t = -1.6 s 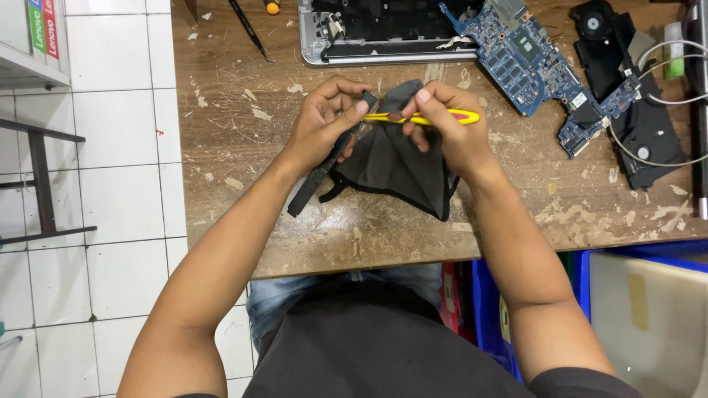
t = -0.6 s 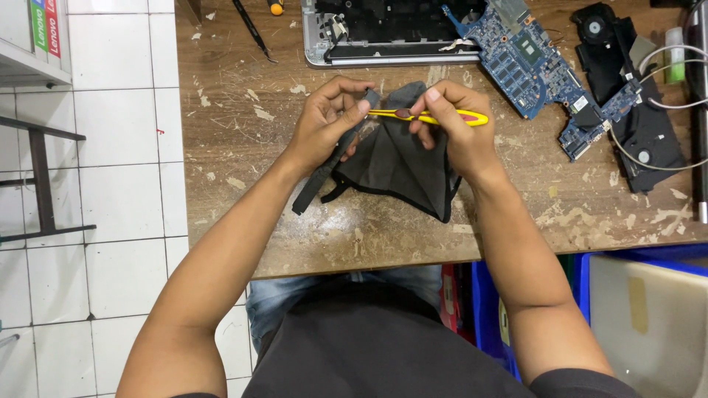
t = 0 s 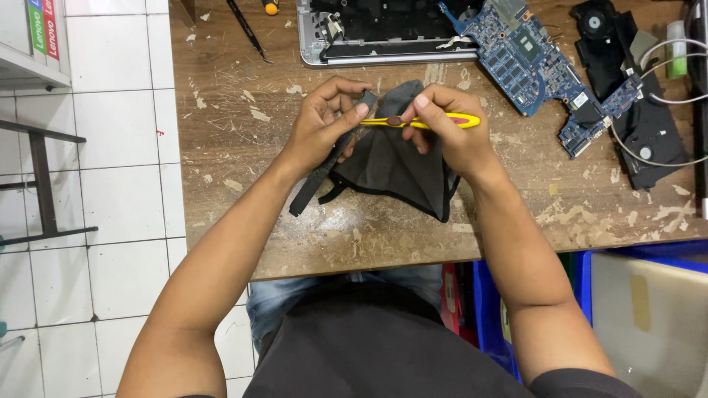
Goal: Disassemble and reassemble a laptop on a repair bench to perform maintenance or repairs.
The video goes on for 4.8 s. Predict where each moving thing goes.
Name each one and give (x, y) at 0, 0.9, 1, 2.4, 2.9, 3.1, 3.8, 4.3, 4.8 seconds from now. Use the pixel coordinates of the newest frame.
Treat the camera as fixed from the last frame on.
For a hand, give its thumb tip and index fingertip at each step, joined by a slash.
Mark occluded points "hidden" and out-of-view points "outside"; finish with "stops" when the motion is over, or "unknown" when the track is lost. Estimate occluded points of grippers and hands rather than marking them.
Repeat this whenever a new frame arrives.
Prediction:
yellow toothbrush: (418, 122) (421, 114) (416, 120) (433, 114) (433, 114) (424, 122) (437, 114) (432, 117) (429, 119)
left hand: (362, 106)/(368, 89) (363, 106)/(370, 88) (364, 106)/(371, 90) (365, 110)/(379, 102) (365, 115)/(378, 104) (368, 119)/(378, 105) (369, 122)/(379, 106) (369, 114)/(384, 105) (348, 94)/(379, 103)
right hand: (420, 98)/(405, 117) (427, 93)/(412, 110) (419, 99)/(406, 116) (437, 88)/(422, 108) (437, 90)/(424, 109) (425, 99)/(413, 119) (439, 88)/(426, 109) (433, 92)/(423, 112) (430, 94)/(422, 115)

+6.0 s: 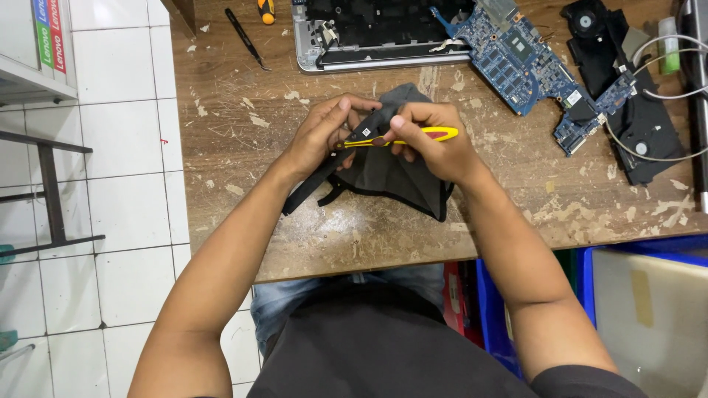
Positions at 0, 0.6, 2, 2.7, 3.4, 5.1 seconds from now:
yellow toothbrush: (395, 138) (392, 142) (402, 135) (394, 144) (411, 132) (410, 107)
left hand: (343, 98)/(375, 104) (344, 101)/(373, 105) (344, 106)/(372, 111) (347, 107)/(375, 110) (349, 102)/(374, 104) (360, 100)/(372, 87)
right hand: (390, 122)/(388, 141) (388, 127)/(388, 145) (401, 118)/(399, 136) (387, 129)/(396, 150) (403, 114)/(413, 135) (578, 170)/(578, 178)

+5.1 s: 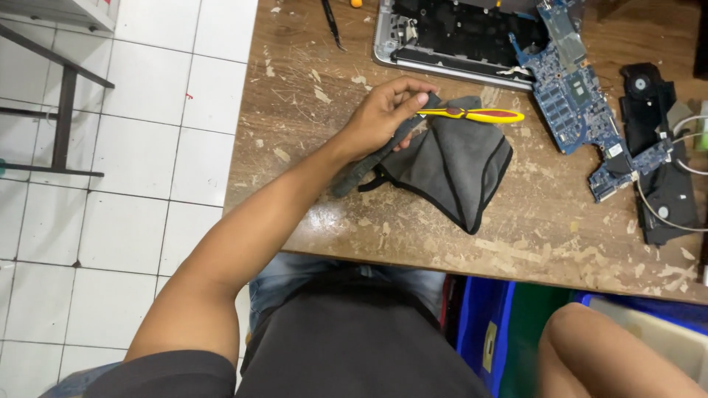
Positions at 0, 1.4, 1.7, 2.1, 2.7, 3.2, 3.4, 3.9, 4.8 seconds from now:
yellow toothbrush: (465, 114) (467, 130) (471, 126) (479, 111) (471, 102) (475, 97) (472, 100) (485, 107) (487, 95)
long black plastic strip: (383, 150) (382, 159) (388, 149) (394, 134) (417, 110) (415, 111) (417, 114) (407, 119) (404, 108)
left hand: (419, 95)/(432, 87) (430, 106)/(440, 96) (438, 104)/(444, 106) (447, 94)/(456, 94) (436, 83)/(461, 82) (429, 77)/(451, 90) (433, 79)/(455, 94) (431, 99)/(457, 94) (491, 74)/(458, 109)
right hand: (606, 210)/(603, 218) outside (498, 169)/(505, 131) (468, 119)/(462, 103) (480, 92)/(493, 104) (478, 82)/(497, 92) (478, 83)/(492, 93) (494, 94)/(508, 105) (495, 74)/(515, 85)

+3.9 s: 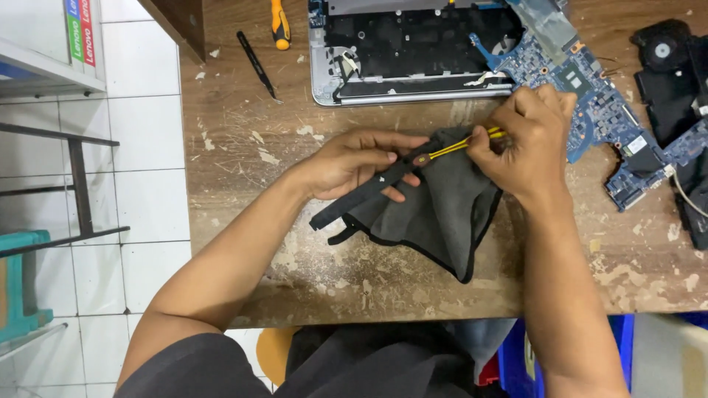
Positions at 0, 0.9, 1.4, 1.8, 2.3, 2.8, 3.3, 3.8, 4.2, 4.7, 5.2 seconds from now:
yellow toothbrush: (467, 143) (466, 131) (457, 140) (451, 142) (457, 143) (451, 148) (448, 146) (451, 148) (443, 150) (462, 139) (487, 133)
left hand: (396, 159)/(426, 144) (458, 122)/(430, 162) (459, 104)/(449, 173) (445, 87)/(451, 170) (450, 92)/(459, 165) (460, 104)/(458, 167) (456, 104)/(449, 167) (452, 107)/(463, 166) (453, 105)/(440, 169) (451, 105)/(457, 165) (456, 112)/(450, 165)
right hand: (474, 127)/(494, 136) (470, 108)/(497, 114) (462, 107)/(486, 128) (443, 117)/(470, 135) (455, 116)/(481, 136) (453, 118)/(471, 137) (449, 118)/(473, 133) (451, 119)/(470, 136) (448, 124)/(461, 137) (460, 116)/(481, 131) (486, 106)/(507, 122)

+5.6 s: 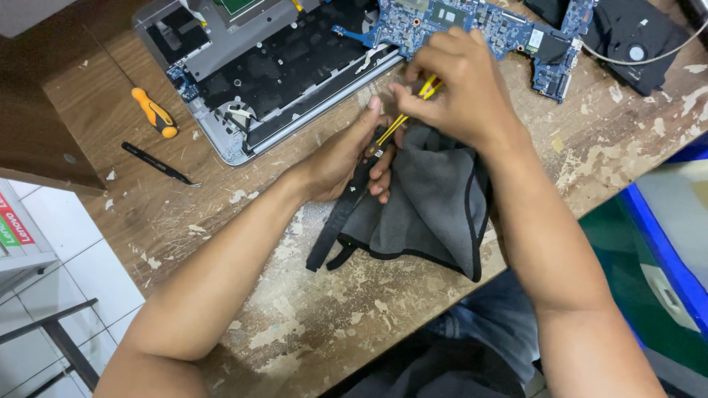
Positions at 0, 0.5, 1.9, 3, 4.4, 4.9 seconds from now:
yellow toothbrush: (412, 106) (413, 107) (375, 114) (390, 121) (367, 152) (336, 165)
long black plastic strip: (351, 193) (346, 201) (414, 202) (420, 146) (404, 172) (386, 181)
open silver laptop chassis: (260, 55) (260, 55) (260, 55) (301, 78) (336, 108) (336, 108)
left hand: (376, 97)/(402, 147) (389, 113)/(402, 148) (392, 142)/(399, 148) (363, 154)/(355, 127) (388, 175)/(383, 166) (374, 170)/(378, 157)
right hand: (396, 85)/(418, 85) (398, 86)/(417, 86) (409, 208)/(404, 171) (430, 140)/(416, 137) (409, 162)/(399, 161) (388, 178)/(381, 171)

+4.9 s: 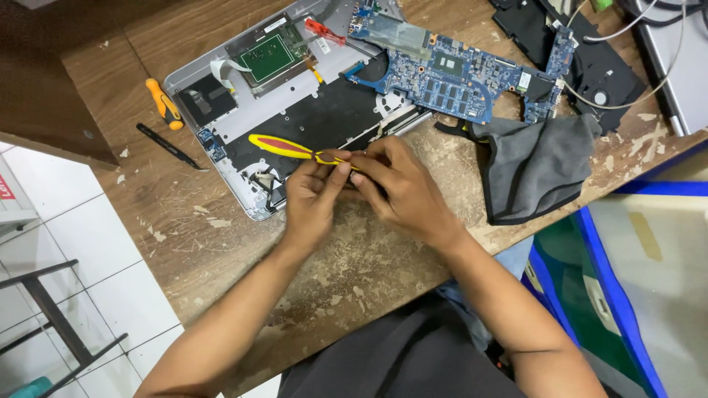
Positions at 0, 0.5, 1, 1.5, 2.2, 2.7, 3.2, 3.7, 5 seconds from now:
yellow toothbrush: (310, 154) (320, 158) (320, 161) (321, 159) (284, 152) (323, 160) (344, 174) (371, 192) (507, 127)
long black plastic strip: (356, 175) (390, 196) (396, 198) (397, 196) (350, 151) (377, 157) (383, 156) (405, 161) (410, 200)
blue laptop motherboard: (464, 75) (465, 72) (504, 47) (496, 47) (517, 51) stops
left hand: (346, 163)/(351, 150) (353, 169)/(360, 162) (353, 171)/(358, 164) (352, 167)/(355, 161) (325, 147)/(330, 139) (364, 175)/(354, 154) (369, 185)/(376, 171) (388, 208)/(390, 200) (381, 236)/(382, 231)
right hand: (358, 172)/(353, 164) (457, 115)/(456, 90) (503, 77)/(503, 91) (466, 88)/(472, 93) (346, 151)/(332, 133) (381, 142)/(367, 139) (402, 146)/(384, 145) (434, 151)/(413, 151) (502, 93)/(479, 108)

